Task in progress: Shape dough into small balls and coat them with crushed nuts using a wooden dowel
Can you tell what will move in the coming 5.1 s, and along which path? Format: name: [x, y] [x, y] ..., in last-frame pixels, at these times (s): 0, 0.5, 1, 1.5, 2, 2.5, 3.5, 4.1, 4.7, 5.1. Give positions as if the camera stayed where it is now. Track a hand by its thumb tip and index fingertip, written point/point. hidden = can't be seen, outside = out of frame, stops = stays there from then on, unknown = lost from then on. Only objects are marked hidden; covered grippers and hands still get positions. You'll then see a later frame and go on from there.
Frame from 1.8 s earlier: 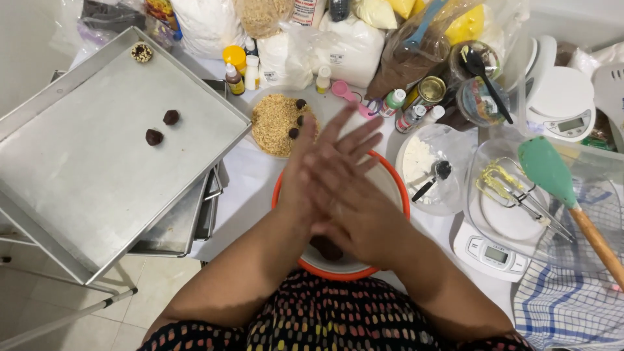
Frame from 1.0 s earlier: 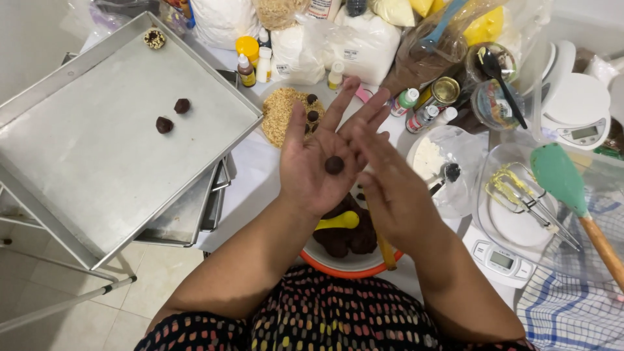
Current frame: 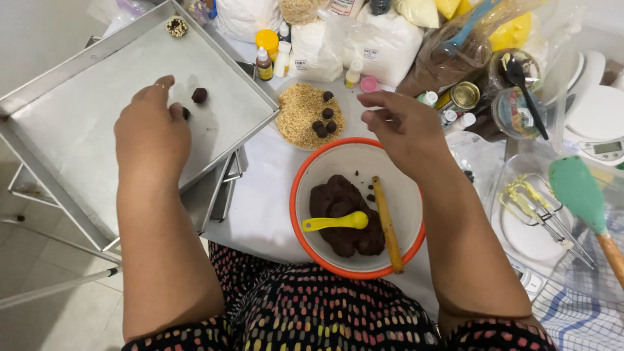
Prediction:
clear plastic bowl of crushed nuts: [310, 114] [310, 114] [311, 114] [322, 101] [364, 108] [374, 163] [380, 186] [378, 184] stops
chocolate dough ball: [328, 96] [328, 96] [328, 96] [328, 96] [328, 96] [328, 96] [380, 169] [377, 166] [400, 137] [400, 137]
left hand: [167, 110]/[171, 82] [294, 137]/[308, 124] [301, 164]/[307, 149] [312, 173]/[311, 156] [308, 156]/[291, 121] [330, 160]/[341, 140] [342, 161]/[361, 149] [343, 157]/[364, 150] [341, 155]/[366, 147] [339, 155]/[358, 146]
right hand: [367, 116]/[362, 99] [388, 103]/[373, 91] [343, 130]/[340, 116] [368, 103]/[364, 102] [420, 114]/[402, 97] [431, 166]/[425, 144] [406, 166]/[394, 158] [395, 169]/[377, 141] [394, 154]/[378, 135] [412, 146]/[392, 126]

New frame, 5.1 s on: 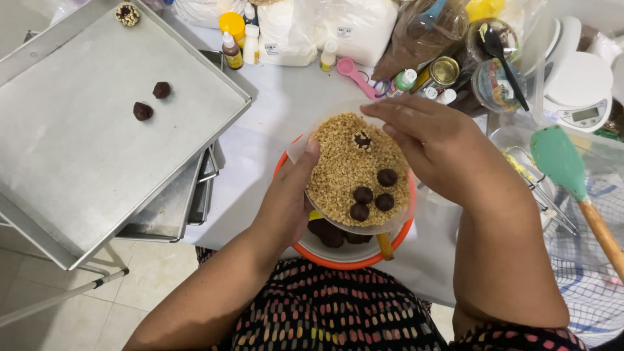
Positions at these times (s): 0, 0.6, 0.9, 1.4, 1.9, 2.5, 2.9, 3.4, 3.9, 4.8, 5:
chocolate dough ball: [387, 177] [379, 171] [341, 146] [347, 154] [353, 163] [348, 157] [352, 153] [349, 153] [356, 157] stops
right hand: [390, 128]/[367, 109] [383, 177]/[368, 166] [385, 145]/[361, 135] [355, 161]/[331, 148] [352, 179]/[333, 154] [362, 162]/[344, 148] [358, 157]/[342, 143] [360, 156]/[345, 135] [363, 161]/[349, 140] [352, 166]/[340, 152] [368, 170]/[345, 148]

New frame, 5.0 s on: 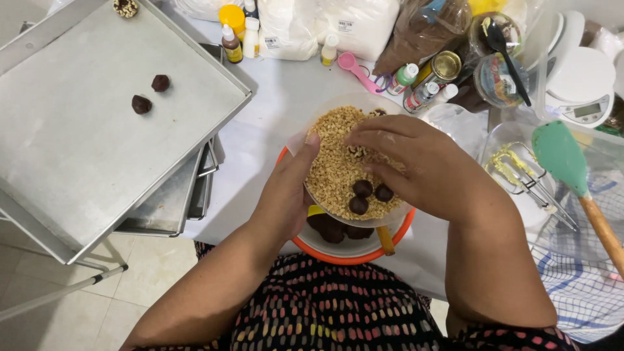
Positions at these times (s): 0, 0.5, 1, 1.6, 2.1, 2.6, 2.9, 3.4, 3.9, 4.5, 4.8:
chocolate dough ball: [357, 149] [363, 157] [359, 147] [368, 121] [357, 124] stops
chocolate dough ball: [383, 192] [383, 192] [383, 192] [383, 192] [370, 153] [355, 145] [348, 142] [358, 148] [368, 155] [367, 157] [360, 154]
right hand: [371, 164]/[348, 141] [370, 164]/[354, 149] [363, 159]/[347, 137] [365, 133]/[355, 106] [375, 154]/[363, 139] [344, 180]/[337, 178] [371, 171]/[362, 143] [374, 166]/[353, 149] [370, 167]/[356, 150] [369, 167]/[354, 152] [359, 164]/[346, 141]

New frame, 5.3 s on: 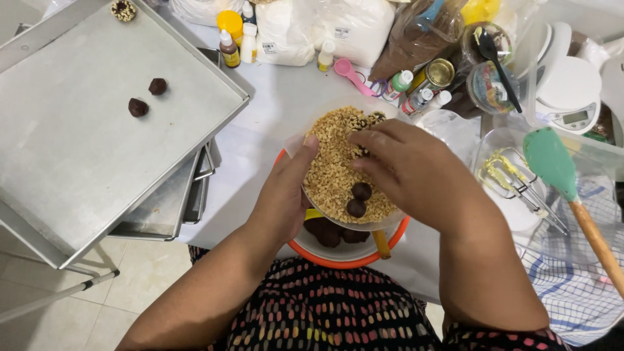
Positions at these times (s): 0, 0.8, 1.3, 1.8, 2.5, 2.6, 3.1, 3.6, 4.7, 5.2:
chocolate dough ball: [362, 191] [362, 191] [362, 191] [366, 147] [362, 155] [363, 153] [362, 154] [358, 155] [364, 158] [360, 161]
chocolate dough ball: [361, 150] [335, 144] stops
left hand: [313, 139]/[338, 132] [314, 141]/[335, 132] [305, 137]/[323, 125] [306, 136]/[325, 126] [307, 135]/[328, 125] [308, 138]/[329, 127] [308, 139]/[328, 126] [304, 139]/[321, 128] stops
right hand: [354, 165]/[350, 136] [369, 144]/[355, 123] [378, 167]/[359, 162] [374, 160]/[363, 136] [356, 172]/[352, 140] [363, 167]/[352, 143] [360, 167]/[350, 138] [375, 176]/[370, 150] [363, 164]/[357, 154] [367, 166]/[348, 152]

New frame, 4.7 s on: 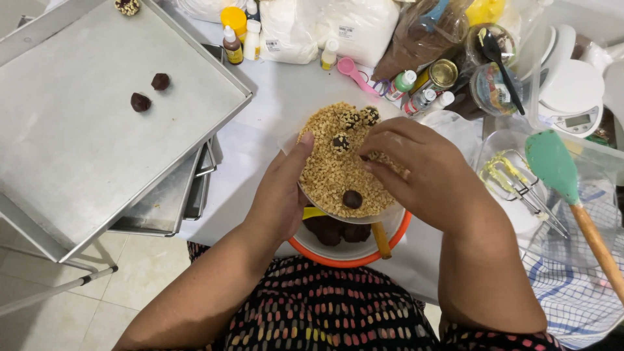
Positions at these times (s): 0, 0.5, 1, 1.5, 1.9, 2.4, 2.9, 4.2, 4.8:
clear plastic bowl of crushed nuts: [350, 156] [349, 155] [347, 153] [349, 155] [350, 155] [352, 157] [355, 163] [363, 166] [360, 165]
chocolate dough ball: [370, 156] [364, 159] [375, 170] [369, 165] [380, 149] [385, 138] [379, 130] [333, 128] [333, 128]
chocolate dough ball: [340, 143] [340, 143] [340, 143] [340, 143] [340, 143] [340, 143] [340, 143] [353, 150] [356, 166]
left hand: [309, 136]/[326, 126] [309, 135]/[327, 123] [306, 136]/[324, 126] [308, 136]/[326, 126] [307, 137]/[325, 128] [311, 137]/[329, 123] [317, 140]/[337, 131] [327, 142]/[345, 129] [324, 141]/[344, 128]
right hand: [367, 163]/[362, 152] [371, 165]/[352, 150] [371, 178]/[367, 168] [361, 177]/[349, 153] [395, 143]/[373, 134] [382, 152]/[368, 128] [372, 146]/[372, 121] [359, 145]/[350, 136] [350, 177]/[337, 151]

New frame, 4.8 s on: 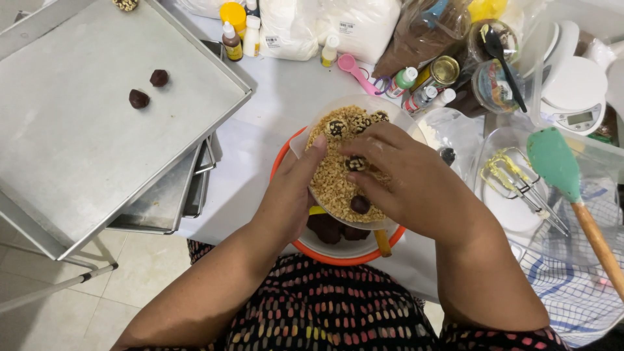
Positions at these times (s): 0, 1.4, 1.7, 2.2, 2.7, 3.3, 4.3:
clear plastic bowl of crushed nuts: [360, 162] [355, 156] [350, 149] stops
chocolate dough ball: [356, 163] [359, 162] [363, 137] stops
chocolate dough ball: [360, 204] [360, 204] [353, 191] [353, 178] [353, 174] stops
left hand: [323, 138]/[344, 124] [318, 134]/[339, 125] [310, 129]/[330, 118] [310, 130]/[324, 114] [315, 130]/[333, 118] stops
right hand: [350, 173]/[337, 148] [358, 166]/[349, 148] [355, 199]/[341, 176] [370, 190]/[366, 152] [351, 180]/[340, 172] [358, 181]/[347, 150] [355, 180]/[343, 167]

